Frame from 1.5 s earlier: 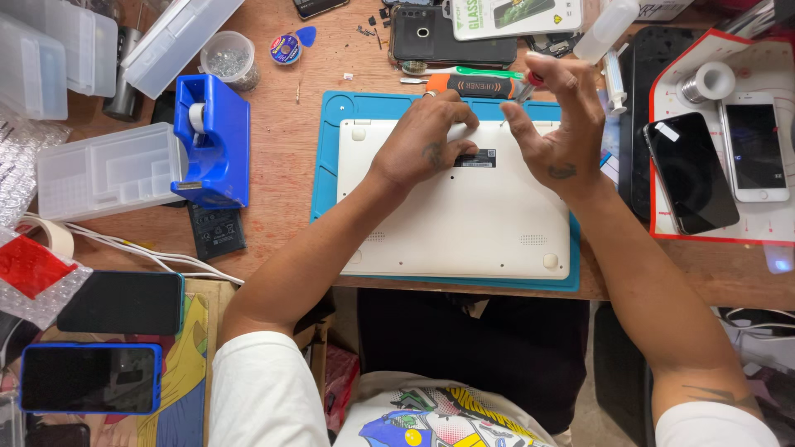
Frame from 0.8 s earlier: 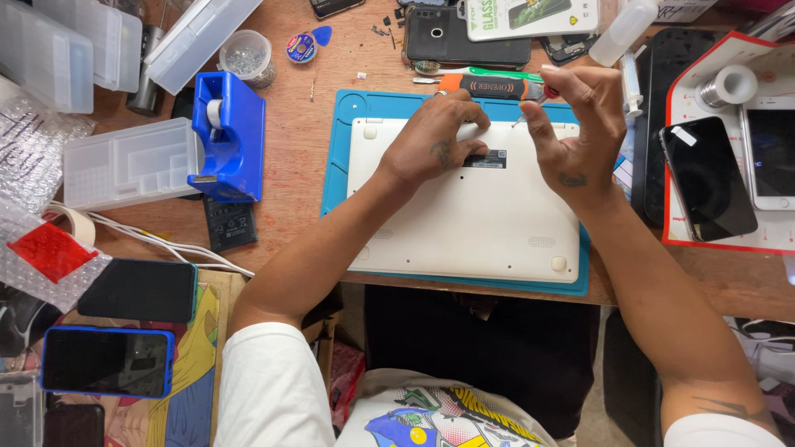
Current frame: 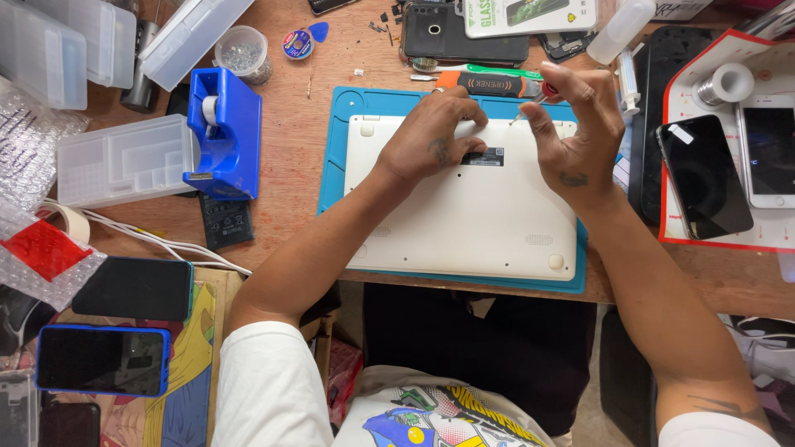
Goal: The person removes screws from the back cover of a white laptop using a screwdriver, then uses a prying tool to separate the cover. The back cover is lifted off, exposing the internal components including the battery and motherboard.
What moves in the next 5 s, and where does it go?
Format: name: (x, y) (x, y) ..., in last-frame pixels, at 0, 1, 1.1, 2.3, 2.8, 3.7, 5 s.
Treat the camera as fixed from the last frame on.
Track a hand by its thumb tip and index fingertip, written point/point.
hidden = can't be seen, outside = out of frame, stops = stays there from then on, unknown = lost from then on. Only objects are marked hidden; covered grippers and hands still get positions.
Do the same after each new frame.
precision screwdriver with red cap: (539, 97) (552, 93) (549, 96) (477, 100) (405, 83) (400, 75) (364, 81)
left hand: (484, 150)/(480, 127) (487, 132)/(486, 113) (492, 132)/(491, 113) (332, 84)/(338, 76) (380, 117)/(377, 108) (376, 112)/(376, 103) (353, 108)/(356, 101)
right hand: (520, 106)/(545, 66) (545, 96)/(576, 63) (545, 99)/(575, 64) (477, 99)/(491, 60) (404, 78)/(400, 35) (406, 73)/(390, 29) (371, 85)/(355, 47)

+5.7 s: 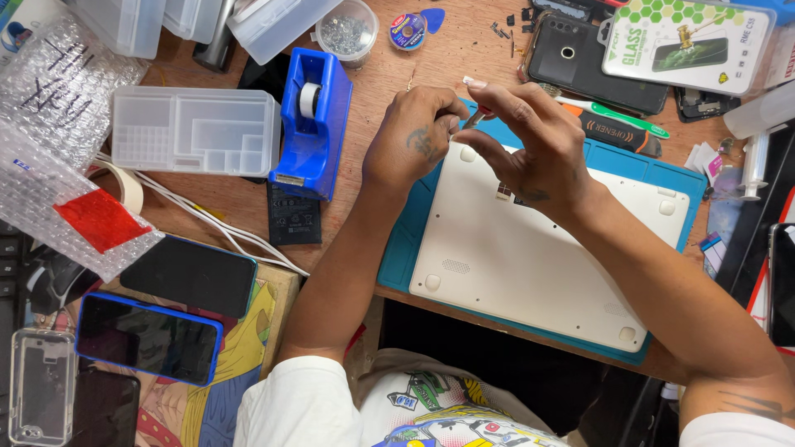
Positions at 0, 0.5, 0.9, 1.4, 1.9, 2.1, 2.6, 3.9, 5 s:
precision screwdriver with red cap: (475, 118) (472, 122) (478, 113) (483, 119) (484, 116) (486, 113) (499, 104) (465, 222) (449, 242)
left hand: (460, 121)/(467, 110) (456, 124)/(460, 114) (459, 125)/(467, 113) (457, 124)/(468, 114) (457, 127)/(466, 116) (457, 123)/(468, 116) (455, 123)/(468, 110) (479, 135)/(482, 119) (470, 127)/(475, 115)
right hand: (459, 139)/(477, 89) (465, 122)/(465, 83) (482, 112)/(483, 65) (466, 124)/(479, 82) (485, 127)/(498, 73) (480, 112)/(491, 67) (489, 112)/(520, 58) (461, 223)/(465, 192) (438, 259)/(443, 236)

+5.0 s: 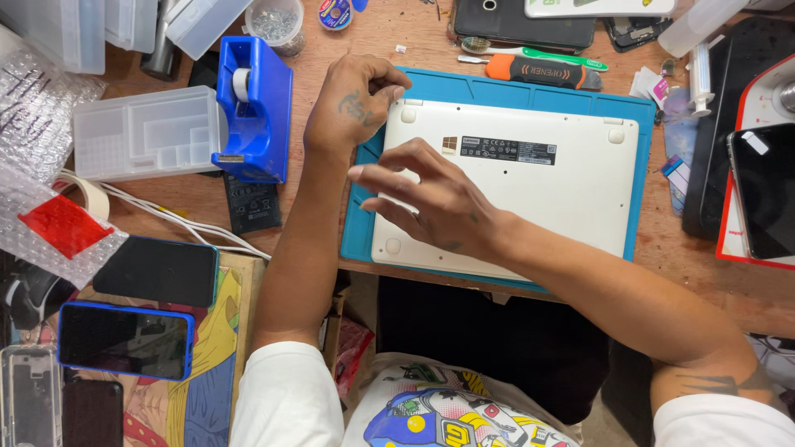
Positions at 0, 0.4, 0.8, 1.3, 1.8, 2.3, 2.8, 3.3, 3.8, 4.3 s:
precision screwdriver with red cap: (371, 186) (377, 177) (371, 188) (374, 183) (381, 187) (383, 181) (387, 166) (386, 181) (393, 153) (465, 79)
left hand: (401, 92)/(405, 79) (400, 91)/(405, 81) (400, 91)/(405, 81) (401, 91)/(406, 83) (401, 95)/(406, 85) (363, 87)/(368, 76) (382, 187)/(380, 169) (371, 184)/(381, 176) (383, 189)/(377, 166) (369, 132)/(374, 127)
right hand: (371, 209)/(357, 177) (380, 191)/(359, 160) (387, 195)/(359, 171) (374, 205)/(362, 169) (379, 192)/(364, 170) (384, 190)/(375, 158) (387, 171)/(372, 132) (378, 206)/(369, 164) (393, 156)/(387, 113) (463, 78)/(493, 27)

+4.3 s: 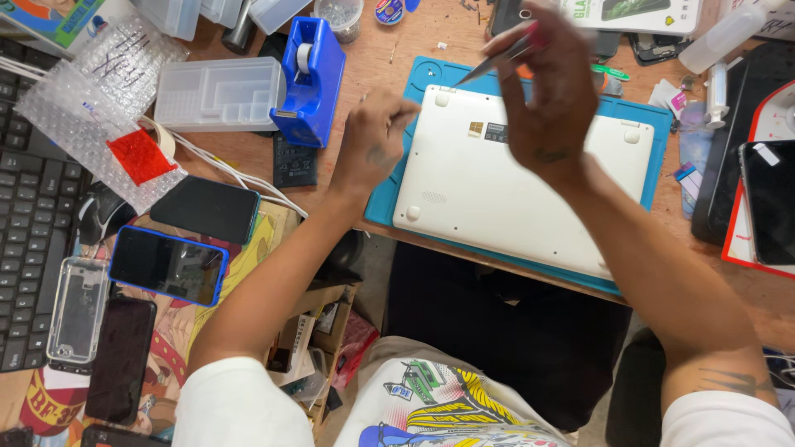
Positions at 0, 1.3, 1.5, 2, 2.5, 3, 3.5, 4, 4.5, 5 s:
precision screwdriver with red cap: (502, 57) (425, 192) (404, 200) (398, 205) (394, 199) (386, 210) (390, 213) (388, 209) (395, 196) (399, 194)
left hand: (410, 112)/(414, 108) (410, 158)/(419, 134) (413, 158)/(420, 139) (416, 160)/(419, 143) (421, 162)/(419, 146) (419, 162)/(419, 148) (418, 160)/(420, 149) (422, 160)/(420, 150) (421, 160)/(421, 150) (416, 175)/(420, 150)
right hand: (500, 59)/(530, 12) (428, 197)/(422, 163) (405, 207)/(394, 173) (393, 219)/(380, 190) (392, 214)/(367, 183) (399, 222)/(362, 196) (392, 221)/(369, 202) (392, 220)/(368, 199) (404, 210)/(375, 181) (397, 208)/(379, 176)

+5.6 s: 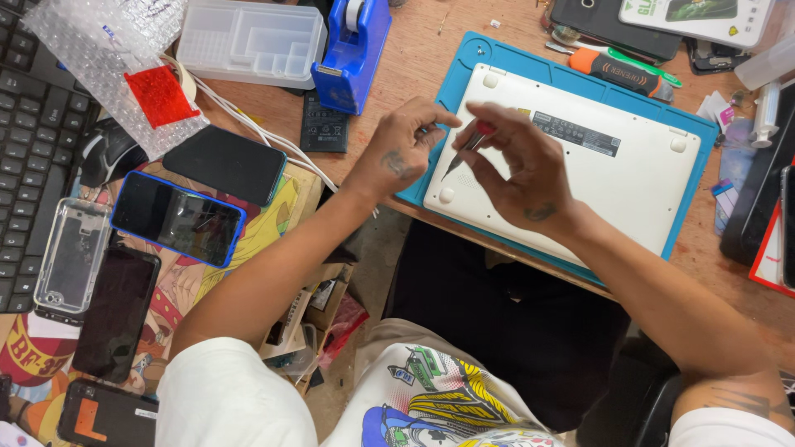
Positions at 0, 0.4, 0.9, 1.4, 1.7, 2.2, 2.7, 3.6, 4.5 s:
precision screwdriver with red cap: (467, 149) (514, 102) (660, 22) (574, 106) (523, 198) (514, 204) (500, 212) (514, 194) (510, 203)
left hand: (443, 132)/(459, 123) (468, 142)/(465, 136) (477, 41)/(474, 40) (477, 93)/(485, 83) (467, 129)/(471, 115) (465, 127)/(467, 115) (466, 125)/(468, 113) (482, 211)/(493, 186) (491, 219)/(493, 205)
right hand: (461, 158)/(470, 107) (507, 109)/(539, 56) (639, 43)/outside (568, 118)/(605, 71) (520, 203)/(523, 168) (500, 207)/(517, 174) (492, 240)/(488, 205) (513, 201)/(518, 163) (500, 216)/(505, 176)

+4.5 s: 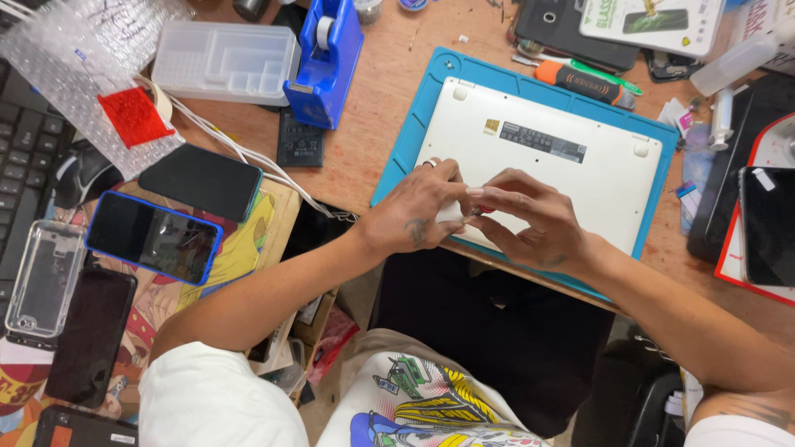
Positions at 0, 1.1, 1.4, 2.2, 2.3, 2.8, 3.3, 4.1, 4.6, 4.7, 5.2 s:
precision screwdriver with red cap: (477, 211) (496, 190) (595, 130) (583, 126) (582, 130) (570, 146) (660, 166) (606, 270) (609, 269) (605, 270) (616, 269)
left hand: (464, 226)/(465, 213) (470, 227)/(468, 216) (446, 131)/(452, 126) (461, 72)/(478, 55) (482, 108)/(493, 93) (488, 122)/(496, 116) (484, 132)/(494, 125) (493, 132)/(502, 128) (542, 239)/(558, 218) (546, 252)/(560, 232) (549, 255)/(550, 241)
right hand: (471, 224)/(468, 185) (492, 202)/(499, 158) (576, 141)/(625, 91) (575, 129)/(601, 91) (573, 134)/(597, 93) (556, 147)/(582, 114) (648, 181)/(710, 136) (596, 271)/(637, 256) (596, 279)/(631, 257) (593, 278)/(633, 259) (614, 271)/(644, 254)

